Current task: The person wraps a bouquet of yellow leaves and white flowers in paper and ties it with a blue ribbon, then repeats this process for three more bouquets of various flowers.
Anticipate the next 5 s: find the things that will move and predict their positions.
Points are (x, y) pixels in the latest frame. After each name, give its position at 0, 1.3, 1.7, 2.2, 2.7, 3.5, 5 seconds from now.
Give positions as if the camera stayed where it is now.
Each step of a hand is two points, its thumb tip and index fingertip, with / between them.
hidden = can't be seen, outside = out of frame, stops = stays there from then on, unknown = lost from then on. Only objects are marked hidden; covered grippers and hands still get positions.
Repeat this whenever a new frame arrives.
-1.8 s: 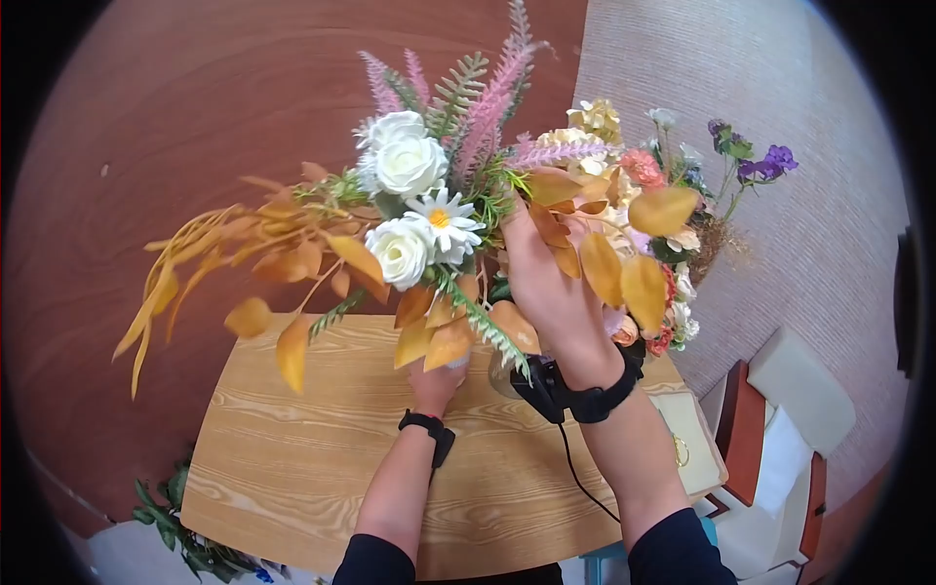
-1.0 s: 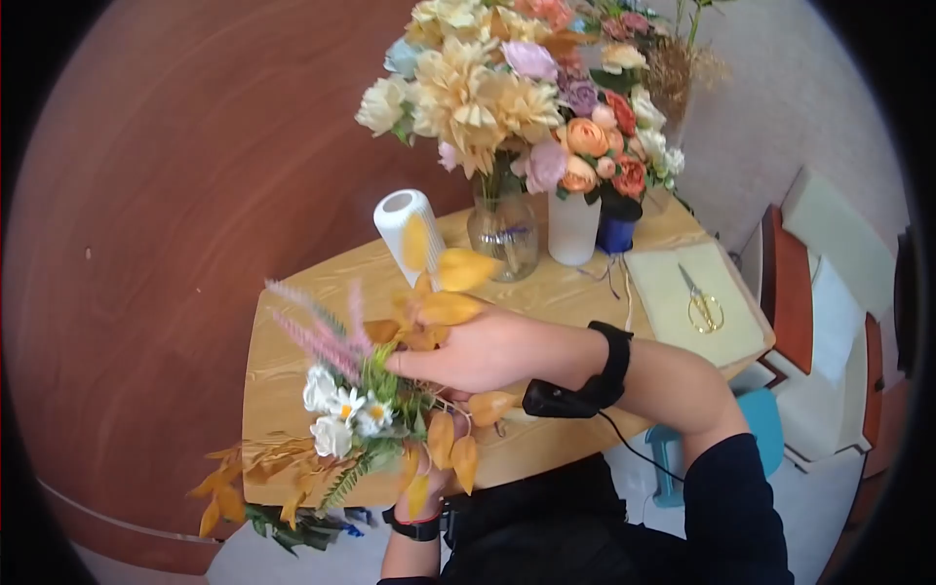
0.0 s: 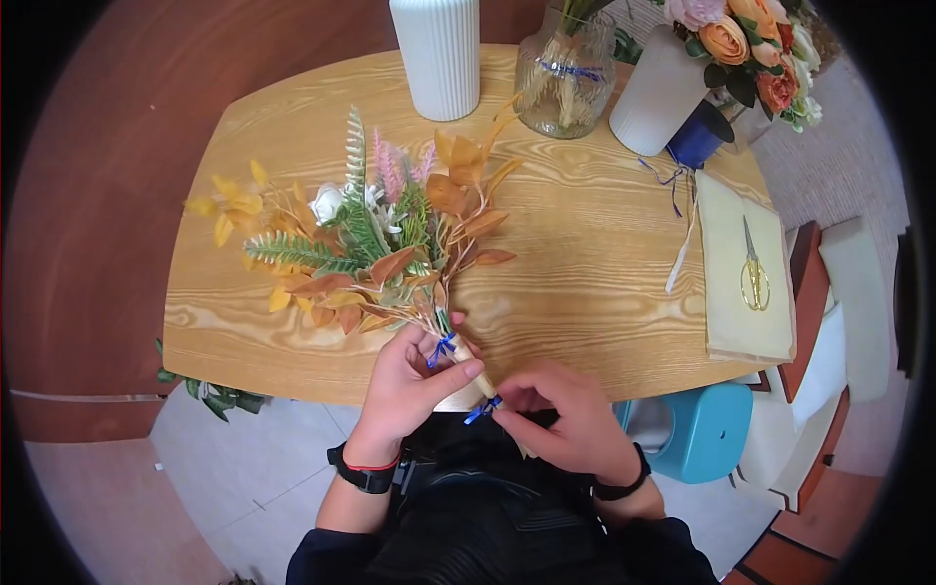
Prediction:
bouquet of yellow leaves and white flowers: (392, 263) (474, 202) (475, 206) (476, 205) (474, 209) (476, 211) (469, 195)
blue ribbon: (486, 408) (487, 359) stops
left hand: (474, 365)/(462, 316) (465, 361)/(462, 315) (469, 367)/(471, 343) (473, 364)/(469, 359) (470, 375)/(471, 363) (462, 367)/(460, 363) (479, 284)/(477, 271)
right hand: (503, 416)/(509, 392) (478, 362)/(492, 342) (497, 364)/(493, 338) (473, 394)/(490, 345) (485, 375)/(488, 352) (498, 357)/(497, 354) (502, 354)/(492, 355)

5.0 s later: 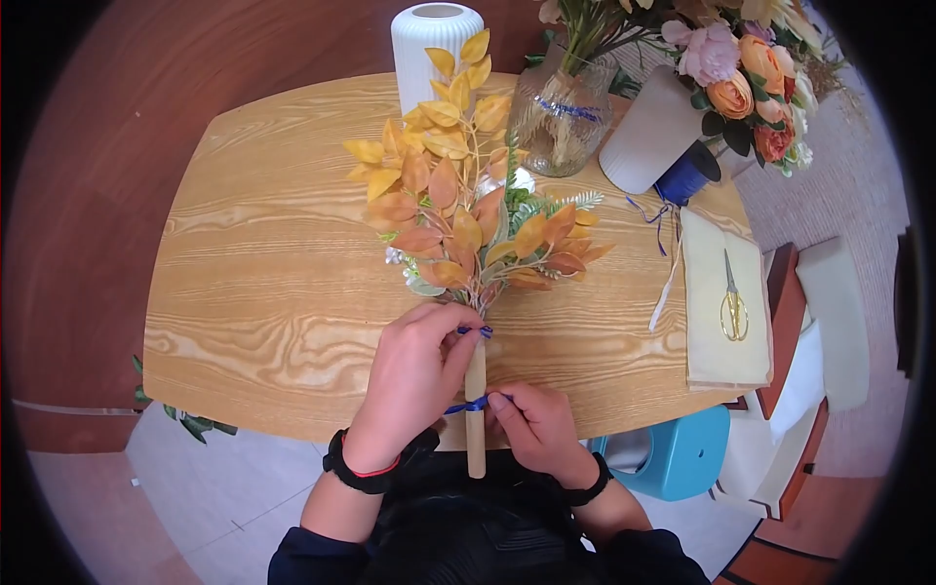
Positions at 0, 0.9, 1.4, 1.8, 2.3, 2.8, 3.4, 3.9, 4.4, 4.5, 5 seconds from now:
left hand: (474, 333)/(474, 321) (469, 335)/(466, 322) (457, 343)/(456, 325) (452, 341)/(457, 327) (471, 337)/(474, 327) (472, 335)/(469, 328) (452, 413)/(451, 392) (465, 417)/(460, 407) (473, 413)/(472, 398) stops
right hand: (495, 398)/(485, 399) (498, 401)/(492, 406) (497, 399)/(493, 403) (499, 399)/(492, 404) (497, 400)/(492, 404) (494, 404)/(490, 405) (497, 402)/(492, 404) (492, 415)/(497, 401) (505, 406)/(506, 394) stops

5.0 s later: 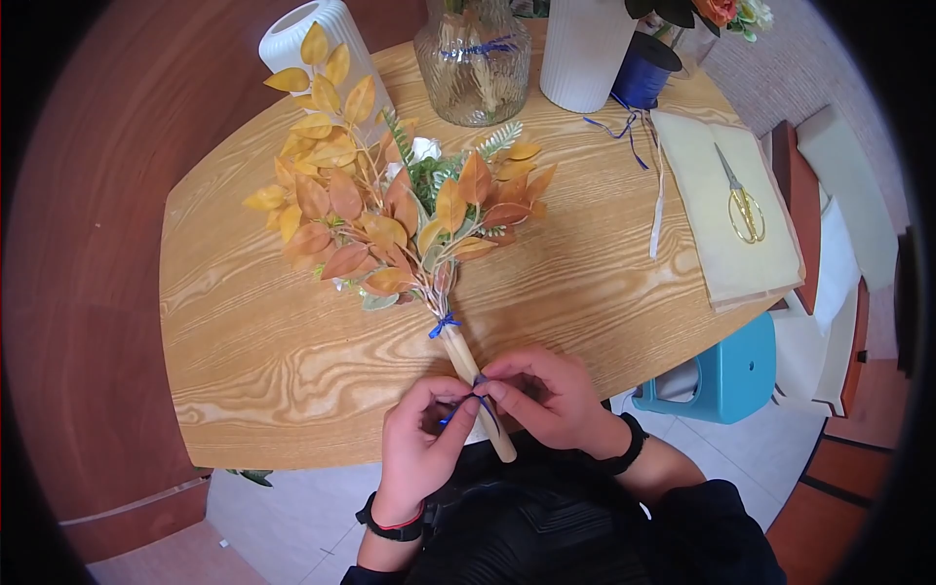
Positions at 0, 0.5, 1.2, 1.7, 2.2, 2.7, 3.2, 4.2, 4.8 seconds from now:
bouquet of yellow leaves and white flowers: (408, 238) (397, 226) (396, 217) (389, 215) (394, 224) (399, 232) (407, 235) (393, 241) (394, 258)
blue ribbon: (480, 392) (467, 390) (467, 382) (465, 382) (469, 391) (466, 400) (463, 408) (459, 408) (459, 418)
left hand: (472, 405)/(465, 393) (456, 400)/(432, 398) (452, 390)/(441, 373) (446, 388)/(451, 371) (454, 396)/(457, 381) (447, 396)/(462, 385) (450, 397)/(461, 390) (446, 407)/(453, 383) (453, 457)/(448, 417)
right hand: (492, 389)/(493, 374) (473, 436)/(504, 423) (471, 430)/(512, 427) (476, 426)/(512, 424) (471, 421)/(504, 425) (477, 410)/(500, 416) (477, 411)/(499, 418) (485, 395)/(511, 411) (461, 454)/(474, 420)

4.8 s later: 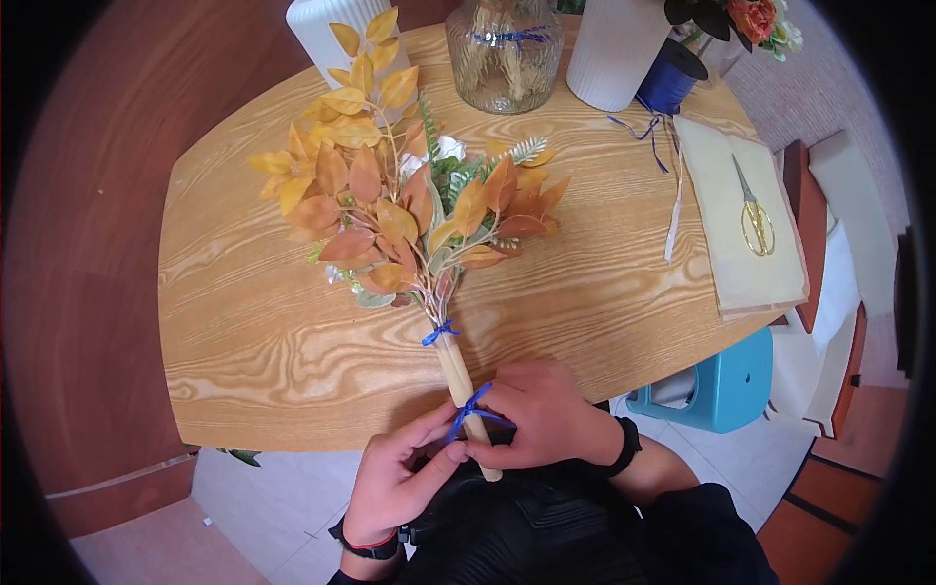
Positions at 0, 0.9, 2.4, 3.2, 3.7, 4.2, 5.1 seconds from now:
bouquet of yellow leaves and white flowers: (412, 238) (407, 236) (393, 236) (386, 241) (397, 225) stops
blue ribbon: (468, 408) (474, 405) (477, 400) (474, 400) (476, 392) (480, 390) (471, 398)
left hand: (460, 448)/(456, 406) (436, 433)/(427, 426) (443, 426)/(436, 432) (460, 428)/(453, 425) (445, 444)/(442, 438) (443, 532)/(440, 525) (472, 413)/(473, 387)
right hand: (468, 445)/(484, 411) (479, 431)/(500, 410) (483, 419)/(504, 405) (484, 420)/(503, 404) (485, 410)/(510, 402) (488, 409)/(513, 402) (477, 415)/(512, 413)

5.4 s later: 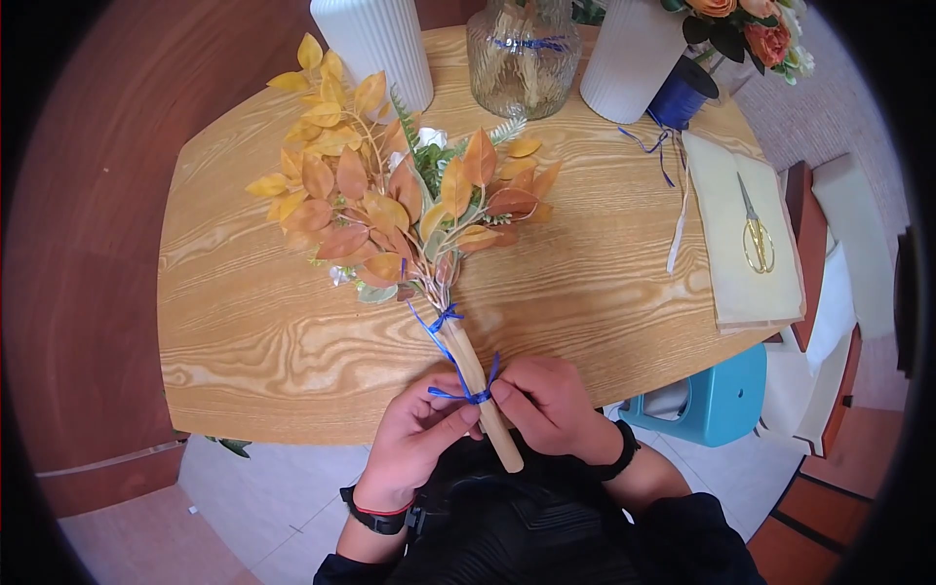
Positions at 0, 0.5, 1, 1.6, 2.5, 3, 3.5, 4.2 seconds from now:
left hand: (472, 409)/(476, 384) (474, 409)/(481, 385) (455, 413)/(469, 389) (446, 419)/(461, 390) (485, 419)/(484, 404) (492, 418)/(490, 403) (490, 417)/(492, 405) (477, 407)/(490, 402)
right hand: (485, 396)/(506, 399) (486, 401)/(501, 409) (514, 374)/(521, 391) (596, 316)/(566, 308) (492, 392)/(502, 388) (507, 388)/(503, 382) (522, 391)/(529, 367) (496, 398)/(508, 384)

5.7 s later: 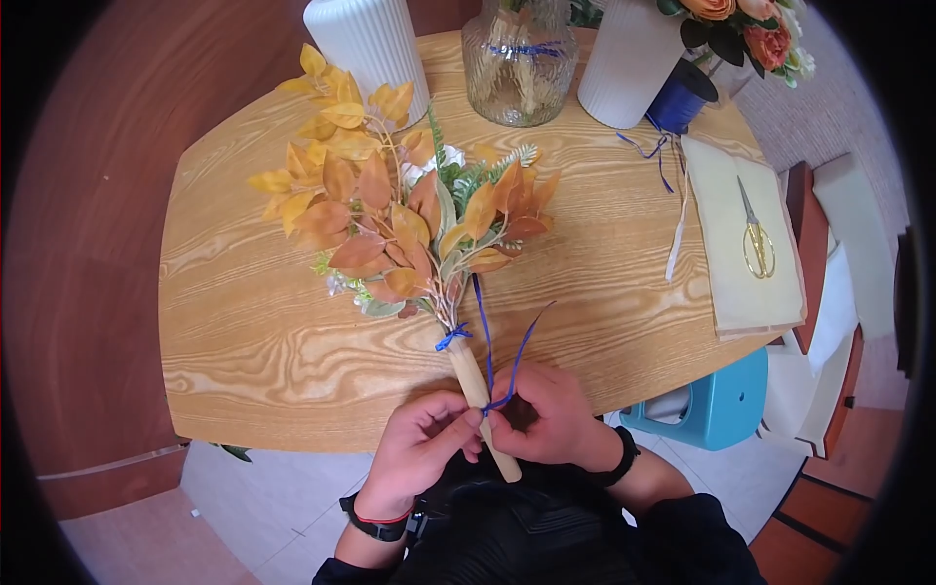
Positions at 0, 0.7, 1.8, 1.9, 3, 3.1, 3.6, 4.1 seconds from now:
bouquet of yellow leaves and white flowers: (421, 243) (412, 244) (406, 247) (406, 246) (401, 259) (400, 258) (397, 260) (320, 303)
blue ribbon: (486, 409) (479, 409) (467, 419) (468, 419) (471, 426) (470, 429) (468, 434) (465, 417)
left hand: (476, 416)/(484, 414) (462, 417)/(479, 407) (456, 426)/(461, 421) (456, 427)/(459, 421) (455, 438)/(452, 433) (454, 439)/(450, 435) (457, 440)/(446, 438) (441, 431)/(427, 428)
right hand: (489, 419)/(501, 403) (489, 414)/(500, 399) (479, 424)/(493, 412) (478, 424)/(491, 412) (476, 434)/(488, 414) (473, 440)/(484, 413) (468, 460)/(478, 412) (475, 434)/(470, 397)

